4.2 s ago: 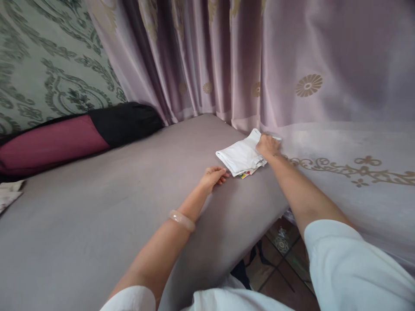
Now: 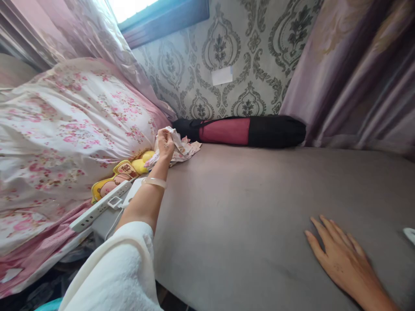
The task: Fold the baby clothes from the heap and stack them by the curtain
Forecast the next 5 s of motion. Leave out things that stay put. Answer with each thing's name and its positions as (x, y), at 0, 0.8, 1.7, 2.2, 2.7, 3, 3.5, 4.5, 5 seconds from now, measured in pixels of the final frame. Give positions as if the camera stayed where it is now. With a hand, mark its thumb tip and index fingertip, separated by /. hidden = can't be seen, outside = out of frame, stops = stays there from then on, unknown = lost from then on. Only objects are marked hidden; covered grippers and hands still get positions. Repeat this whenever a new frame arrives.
white lion-print baby shirt: (170, 146) (239, 162) (255, 187) (280, 190) (294, 195) (296, 196) (275, 188) (267, 151) (277, 150)
left hand: (173, 131)/(170, 131) (214, 128)/(215, 128) (245, 157)/(245, 158) (261, 182)/(250, 174) (254, 182)/(256, 179) (241, 168)/(240, 164) (240, 144)/(238, 144) unknown
right hand: (310, 236)/(314, 220) (311, 235)/(312, 221) (284, 162)/(278, 162) (295, 143)/(291, 146) (331, 153)/(324, 154) (351, 166)/(338, 166) (375, 163)/(356, 160) (347, 110)/(340, 118) (371, 103)/(353, 113)

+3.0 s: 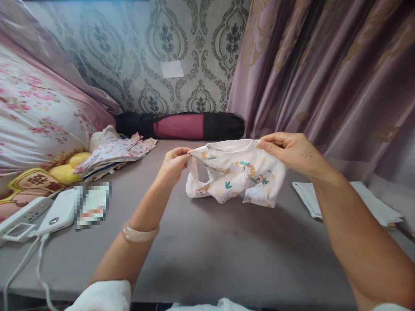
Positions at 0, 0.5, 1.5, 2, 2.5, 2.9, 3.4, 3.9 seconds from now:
white lion-print baby shirt: (233, 171) (218, 167) (215, 139) (221, 138) (217, 137) (223, 144) (220, 155) (214, 199)
left hand: (194, 156)/(193, 153) (187, 132)/(186, 133) unknown
right hand: (259, 143)/(256, 146) (268, 140)/(263, 140) (258, 106)/(256, 113) (267, 102)/(261, 109) (258, 105)/(254, 111) (258, 101)/(253, 107) (276, 109)/(270, 114) (240, 154)/(239, 156)

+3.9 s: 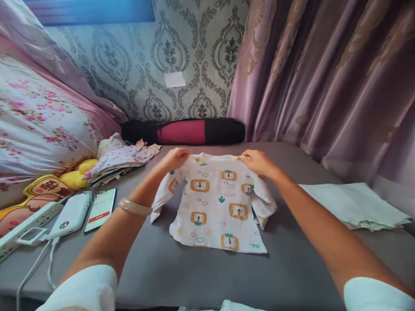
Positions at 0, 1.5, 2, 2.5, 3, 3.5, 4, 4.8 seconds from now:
left hand: (187, 157)/(190, 160) (200, 166)/(197, 167) (179, 177)/(176, 181) unknown
right hand: (241, 157)/(240, 160) (225, 166)/(227, 167) (243, 171)/(243, 169) (244, 175)/(247, 175) (241, 171)/(241, 171) (259, 180)/(260, 181) (277, 171)/(279, 172) (265, 173)/(259, 172)

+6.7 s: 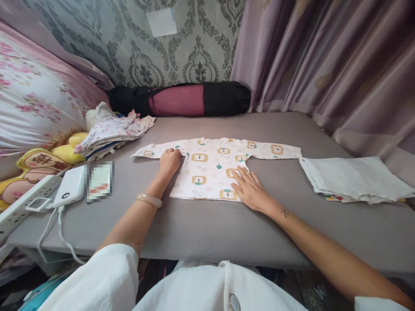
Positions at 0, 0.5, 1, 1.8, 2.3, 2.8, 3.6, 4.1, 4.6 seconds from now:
left hand: (179, 154)/(179, 155) (182, 155)/(179, 161) (187, 158)/(186, 160) unknown
right hand: (233, 184)/(232, 172) (249, 166)/(245, 169) (245, 159)/(245, 161) (246, 156)/(246, 153) (246, 167)/(246, 160) (251, 182)/(248, 179) (233, 160)/(242, 152) (232, 135)/(229, 135) (228, 140)/(226, 138)

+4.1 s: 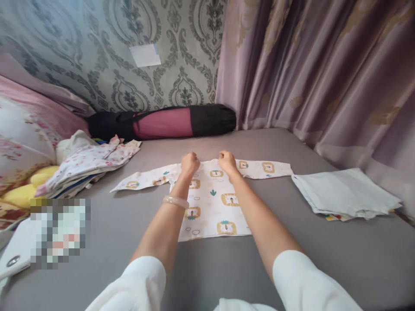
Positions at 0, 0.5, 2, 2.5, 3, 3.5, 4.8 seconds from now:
left hand: (194, 159)/(196, 158) (192, 163)/(194, 158) (198, 164)/(196, 162) (237, 172)/(238, 168) (241, 176)/(236, 165) stops
right hand: (222, 156)/(219, 155) (219, 160)/(216, 158) (242, 162)/(237, 156) (246, 171)/(239, 168) (264, 166)/(259, 162) (285, 168)/(283, 165) (252, 124)/(251, 131)

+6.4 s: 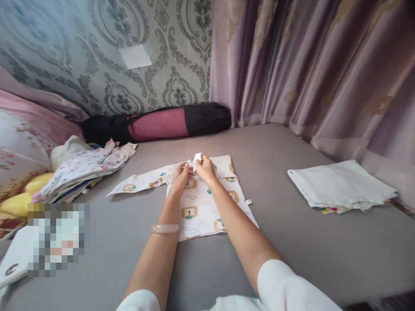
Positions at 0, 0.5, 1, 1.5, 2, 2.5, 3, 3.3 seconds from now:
left hand: (188, 163)/(190, 164) (188, 168)/(184, 158) (186, 173)/(189, 167) (186, 173)/(189, 168) (185, 173)/(187, 168) (184, 173)/(187, 169) (188, 171)/(189, 166) (197, 175)/(196, 167)
right hand: (196, 160)/(195, 159) (196, 167)/(195, 163) (201, 168)/(211, 160) (223, 164)/(231, 158) (194, 171)/(203, 161) (212, 166)/(221, 158) (215, 164)/(220, 155) (208, 168)/(211, 159)

